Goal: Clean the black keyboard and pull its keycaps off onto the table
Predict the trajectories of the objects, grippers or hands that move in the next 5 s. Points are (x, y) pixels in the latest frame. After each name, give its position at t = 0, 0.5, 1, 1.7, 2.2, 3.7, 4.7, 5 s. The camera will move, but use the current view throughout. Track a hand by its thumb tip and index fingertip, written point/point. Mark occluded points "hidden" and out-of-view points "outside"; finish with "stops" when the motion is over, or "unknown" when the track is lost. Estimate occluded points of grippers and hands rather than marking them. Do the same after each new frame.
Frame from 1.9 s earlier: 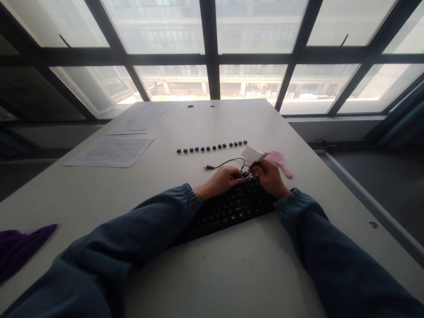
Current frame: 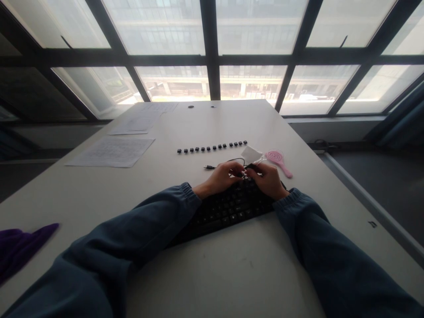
black keyboard: (224, 210) (224, 210) (224, 210) (224, 210) (224, 210) (196, 207) stops
black wire keycap puller: (252, 166) (255, 163) (258, 161) (255, 162) (255, 162) (242, 171) (235, 176) (235, 178)
black keycap: (242, 175) (244, 170) (235, 157) (252, 137) (250, 142) stops
left hand: (244, 180)/(244, 173) (243, 176)/(247, 169) (238, 160)/(236, 158) (255, 137)/(251, 136) (255, 127)/(248, 133) (221, 204)/(223, 196) (224, 198)/(224, 188) (231, 193)/(229, 186)
right hand: (248, 171)/(248, 172) (251, 166)/(252, 169) (253, 162)/(255, 167) (250, 165)/(250, 168) (251, 164)/(251, 168) (236, 173)/(236, 173) (232, 181)/(231, 184) (233, 182)/(230, 181)

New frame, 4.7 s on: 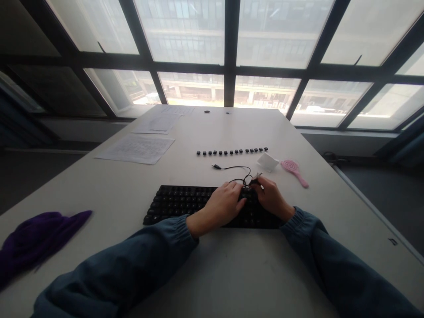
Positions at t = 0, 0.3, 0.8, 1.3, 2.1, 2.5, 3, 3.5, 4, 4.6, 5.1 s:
black wire keycap puller: (255, 180) (255, 182) (265, 174) (258, 182) (258, 186) (256, 187) (260, 180) (269, 173) (266, 178) (260, 180) (267, 177)
black keycap: hidden hidden hidden hidden hidden (248, 192) (251, 190) (245, 181) (242, 183) hidden hidden
left hand: (245, 200)/(245, 190) (250, 196)/(247, 189) (252, 194)/(249, 183) (252, 195)/(249, 189) (251, 198)/(248, 192) (249, 198)/(247, 193) (251, 197)/(250, 190) (250, 185)/(251, 178) (249, 187)/(250, 183) stops
right hand: (253, 185)/(252, 188) (254, 185)/(250, 185) (260, 178)/(259, 180) (255, 186)/(252, 186) (254, 189)/(252, 189) (254, 190)/(251, 191) (256, 184)/(257, 187) (264, 176)/(265, 178) (263, 182)/(261, 182) (259, 184)/(257, 187) (266, 179)/(264, 182)

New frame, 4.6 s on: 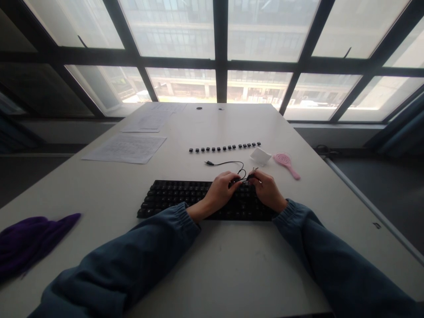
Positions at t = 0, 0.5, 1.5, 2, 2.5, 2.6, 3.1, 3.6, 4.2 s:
black keycap: hidden (247, 182) (247, 182) hidden hidden hidden (244, 183) (247, 155) (266, 140)
left hand: (242, 183)/(242, 179) (241, 185)/(242, 181) (244, 188)/(247, 183) (244, 188)/(249, 180) (243, 188)/(247, 184) (243, 188)/(246, 184) (243, 187)/(245, 182) (250, 162)/(250, 154) (268, 141)/(266, 139)
right hand: (251, 178)/(249, 181) (258, 173)/(256, 176) (251, 178)/(251, 180) (251, 173)/(253, 175) (250, 176)/(251, 176) (250, 177)/(250, 176) (250, 176)/(252, 176) (251, 173)/(251, 174) (251, 174)/(249, 173)

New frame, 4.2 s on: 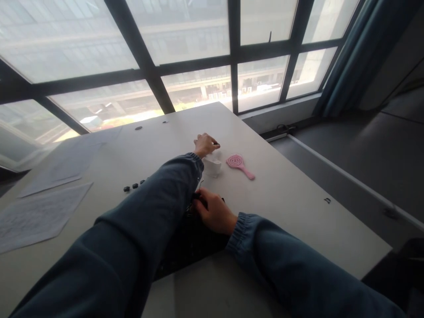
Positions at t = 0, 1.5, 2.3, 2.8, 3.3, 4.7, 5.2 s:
black keyboard: (179, 240) (179, 240) (179, 240) (179, 240) (179, 240) (179, 240) (144, 290)
black wire keycap puller: (197, 195) (196, 196) (195, 196) (195, 198) (195, 202) (193, 203) (125, 251)
white tissue: (213, 164) (213, 164) (214, 167) (174, 165) hidden (35, 283) (35, 283)
left hand: (220, 146)/(217, 144) (217, 151)/(214, 149) (218, 163)/(218, 156) (176, 164)/(175, 161) unknown
right hand: (195, 203)/(192, 202) (195, 203)/(192, 202) (193, 204)/(192, 204) (193, 206)/(193, 208) (190, 208)/(195, 208) (187, 211)/(195, 209) (114, 268)/(128, 260)

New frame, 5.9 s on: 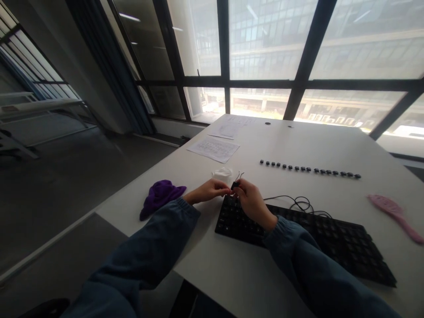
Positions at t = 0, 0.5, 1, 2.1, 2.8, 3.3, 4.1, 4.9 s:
black wire keycap puller: (236, 184) (235, 188) (237, 186) (226, 195) (230, 195) (237, 187) (243, 185) (244, 183)
black keycap: hidden hidden hidden hidden (227, 201) (231, 196) (236, 190) (234, 190)
left hand: (231, 191)/(230, 195) (227, 197)/(226, 198) (230, 195)/(229, 198) (226, 200)/(225, 200) (226, 207)/(226, 205) (228, 205)/(230, 198) (238, 195)/(237, 191) (239, 198)/(233, 191)
right hand: (235, 188)/(234, 191) (234, 191)/(232, 193) (235, 189)/(234, 191) (227, 199)/(222, 202) (230, 197)/(230, 204) (235, 190)/(234, 193) (239, 187)/(239, 192) (241, 186)/(239, 187)

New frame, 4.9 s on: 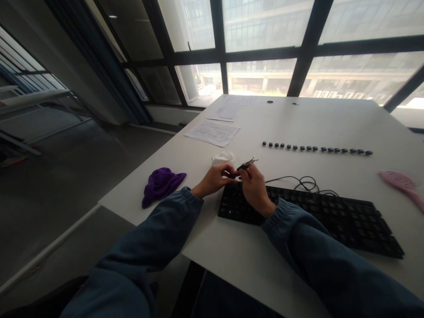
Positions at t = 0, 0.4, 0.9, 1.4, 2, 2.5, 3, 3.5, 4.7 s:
black wire keycap puller: (244, 166) (245, 165) (244, 168) (241, 177) (243, 175) (246, 174) (238, 181) (236, 182) (249, 171)
left hand: (240, 183)/(234, 175) (241, 177)/(237, 173) (227, 175)/(231, 178) (228, 178)/(234, 180) (228, 177)/(234, 180) (234, 183)/(237, 184) (231, 188)/(230, 190) (237, 194)/(232, 192) (233, 182)/(241, 176)
right hand: (241, 170)/(239, 171) (243, 169)/(240, 170) (242, 172)/(240, 173) (241, 181)/(238, 183) (244, 179)/(239, 182) (245, 178)/(242, 181) (239, 184)/(236, 188) (237, 185)/(235, 189) (245, 174)/(245, 176)

